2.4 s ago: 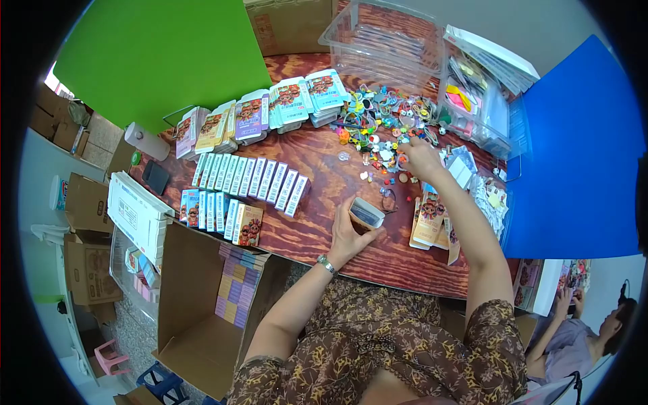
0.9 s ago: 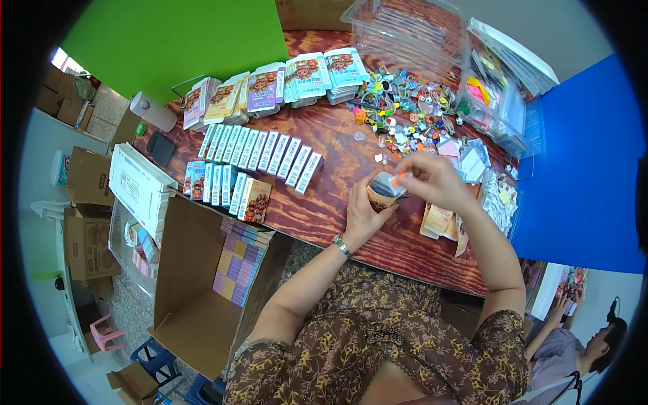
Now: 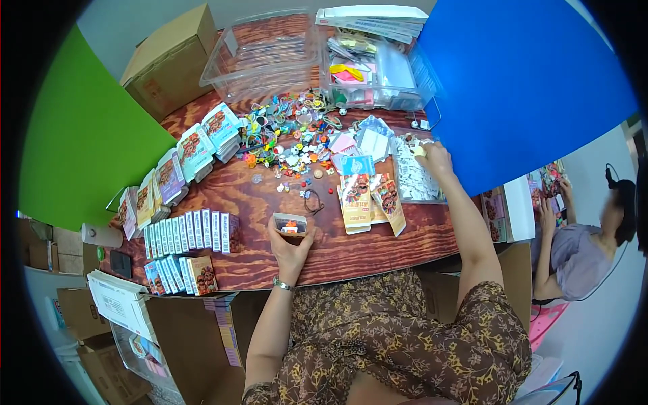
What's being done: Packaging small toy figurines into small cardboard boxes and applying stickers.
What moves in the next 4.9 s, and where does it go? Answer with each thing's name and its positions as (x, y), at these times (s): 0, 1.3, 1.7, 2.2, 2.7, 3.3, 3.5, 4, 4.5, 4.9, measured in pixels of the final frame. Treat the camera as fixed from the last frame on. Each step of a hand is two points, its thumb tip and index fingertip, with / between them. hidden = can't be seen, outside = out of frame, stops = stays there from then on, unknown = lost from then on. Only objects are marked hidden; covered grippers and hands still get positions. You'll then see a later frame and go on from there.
small yellow printed cardboard box: (291, 227) (288, 227) (290, 224) (308, 217) (304, 222) (301, 225) (300, 227) (303, 226) (301, 229) (295, 231)
small pale yellow sticker: (418, 151) (402, 169) (413, 173) (321, 216) (300, 219) hidden hidden hidden hidden hidden
left hand: (312, 231)/(277, 214) (311, 230)/(276, 214) (311, 229)/(279, 213) (322, 225)/(293, 208) (322, 229)/(284, 208) (323, 232)/(286, 211) (323, 232)/(281, 213) (316, 237)/(284, 224) (303, 242)/(290, 230) (298, 238)/(290, 229)
right hand: (418, 158)/(423, 148) (401, 175)/(403, 166) (411, 169)/(415, 169) (323, 211)/(324, 209) (312, 216)/(301, 210) (304, 230)/(289, 225) (315, 227)/(306, 220) (319, 231)/(311, 222) (311, 226)/(302, 217) (305, 233)/(297, 226)

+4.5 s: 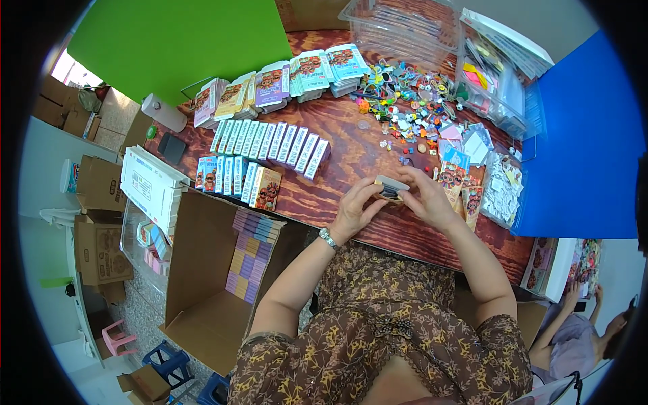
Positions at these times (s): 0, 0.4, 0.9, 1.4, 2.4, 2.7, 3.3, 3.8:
small yellow printed cardboard box: (390, 189) (385, 188) (382, 188) (383, 188) (328, 190) (272, 180) (270, 189) (275, 186)
left hand: (383, 202)/(380, 185) (381, 197)/(379, 184) (379, 196)/(372, 179) (376, 191)/(376, 175) (331, 200)/(323, 179) (278, 190)/(266, 172) (201, 161)/(191, 164) (210, 155)/(210, 173)
right hand: (402, 191)/(399, 178) (396, 194)/(393, 184) (393, 193)/(390, 185) (392, 197)/(387, 188) (412, 190)/(405, 175) (405, 177)/(398, 165) (306, 223)/(294, 199) (283, 207)/(288, 177)

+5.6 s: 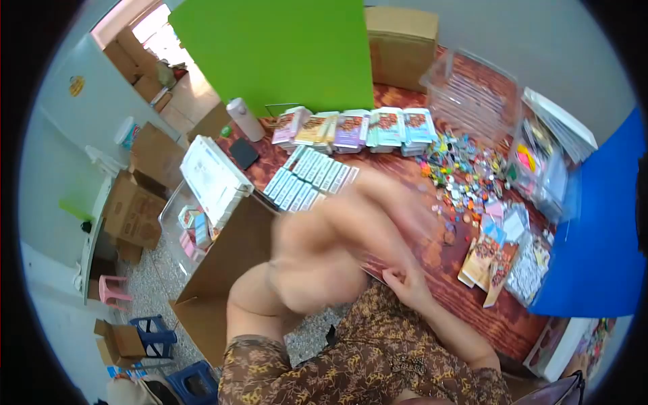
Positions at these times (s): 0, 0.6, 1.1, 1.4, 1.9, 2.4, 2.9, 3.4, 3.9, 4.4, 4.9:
small yellow printed cardboard box: (480, 259) (480, 259) (480, 259) (480, 259) (480, 259) (480, 259) (478, 258) (444, 254) (428, 249) (434, 248) (432, 241)
blue card packet: (493, 232) (493, 232) (493, 232) (493, 232) (493, 232) (493, 232) (493, 232) (493, 232) (493, 232) (493, 232) (457, 238)
left hand: (270, 267)/(360, 249) (447, 379)/(516, 344) (406, 382)/(518, 330) (317, 316)/(500, 280) (366, 179)/(384, 168) (372, 216)/(381, 195) (381, 218)/(383, 189) (448, 279)/(451, 227) (431, 269)/(425, 236) (435, 265)/(428, 232) (436, 258)/(422, 230)
right hand: (387, 271)/(394, 244) (396, 277)/(403, 252) (391, 283)/(396, 257) (416, 266)/(412, 247) (432, 232)/(431, 227) (422, 237)/(420, 227) (479, 252)/(484, 225) (456, 235)/(446, 224) (481, 231)/(483, 219) (500, 240)/(507, 227) (477, 244)/(477, 237)

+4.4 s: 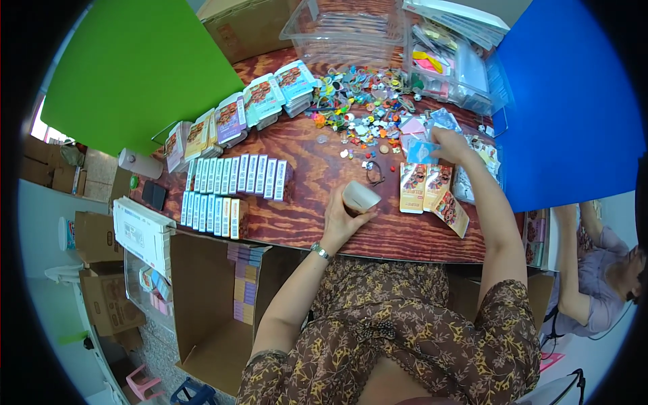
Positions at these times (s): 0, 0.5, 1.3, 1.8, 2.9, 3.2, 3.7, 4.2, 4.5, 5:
small yellow printed cardboard box: (359, 199) (355, 193) (348, 197) (348, 198) (357, 195) (355, 191) (359, 192) (356, 193) (359, 193) (377, 191)
blue card packet: (422, 152) (370, 182) (345, 195) (345, 196) (356, 188) (357, 186) (364, 190) (362, 190) (364, 190) (378, 188)
small pale yellow sticker: hidden hidden hidden hidden hidden hidden (481, 152) (472, 163) (466, 170) (417, 169)
left hand: (373, 213)/(349, 186) (370, 206)/(343, 186) (360, 211)/(334, 187) (360, 211)/(334, 187) (375, 207)/(345, 180) (372, 206)/(346, 181) (376, 209)/(352, 179) (374, 209)/(350, 178) (379, 209)/(352, 179) (388, 203)/(368, 180)
right hand: (433, 157)/(435, 140) (397, 177)/(393, 171) (381, 184)/(380, 176) (387, 150)/(387, 140) (359, 187)/(354, 177) (402, 163)/(397, 146) (479, 156)/(484, 149) (471, 167)/(474, 157) (465, 173)/(470, 162) (417, 174)/(424, 171)

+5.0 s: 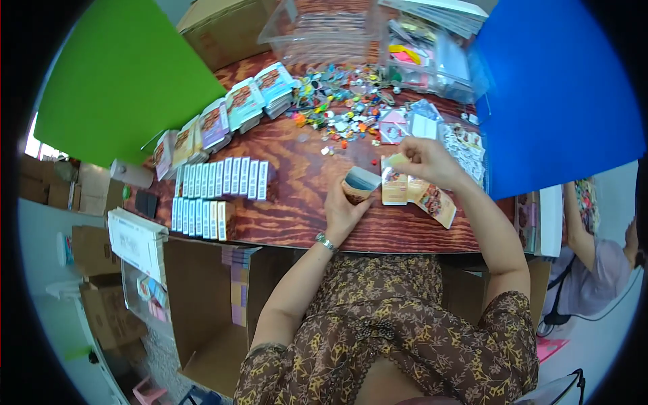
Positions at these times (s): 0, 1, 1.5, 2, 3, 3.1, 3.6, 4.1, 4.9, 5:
small yellow printed cardboard box: (359, 186) (353, 192) (352, 196) (348, 198) (347, 199) (345, 201) (302, 211) (231, 215) stops
small yellow printed cardboard box: (436, 205) (436, 205) (436, 205) (436, 205) (436, 205) (436, 205) (436, 205) (436, 205) (388, 214) (377, 235)
left hand: (372, 198)/(350, 176) (354, 205)/(338, 182) (342, 206)/(340, 196) (342, 205)/(339, 194) (343, 206)/(341, 196) (343, 208)/(342, 197) (300, 219)/(297, 214) (225, 213)/(225, 202) (350, 229)/(359, 205) (366, 230)/(376, 208)
right hand: (396, 165)/(403, 162) (363, 201)/(357, 190) (361, 196)/(348, 181) (357, 199)/(350, 190) (368, 205)/(355, 194) (369, 208)/(353, 197) (375, 200)/(362, 189) (423, 186)/(415, 161) (384, 188)/(373, 186) (370, 191)/(359, 198)

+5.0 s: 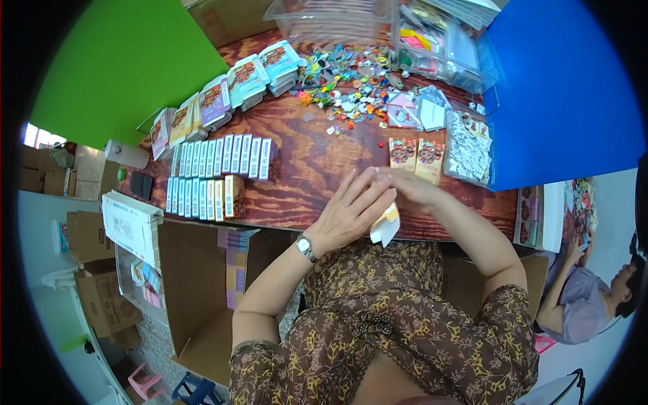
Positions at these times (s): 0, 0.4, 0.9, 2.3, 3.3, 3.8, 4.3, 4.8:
small yellow printed cardboard box: (385, 219) (359, 183) (358, 180) (344, 167) (346, 166) (343, 166) (351, 174) (348, 174)
pale card packet: hidden (429, 96) (426, 95) (345, 164) (347, 164) hidden hidden hidden
small dark trinket: hidden hidden hidden hidden (337, 94) (344, 164) (353, 162) (347, 161)
left hand: (372, 214)/(386, 191) (378, 197)/(351, 164) (376, 196)/(349, 166) (361, 178)/(330, 155) (364, 179)/(336, 156) (364, 179)/(333, 155) (368, 186)/(342, 154) (367, 185)/(339, 154)
right hand: (378, 173)/(365, 180) (407, 125)/(406, 111) (424, 116)/(420, 97) (367, 129)/(361, 120) (337, 96)/(339, 96) (353, 161)/(354, 156) (360, 163)/(360, 156) (354, 164)/(351, 154)

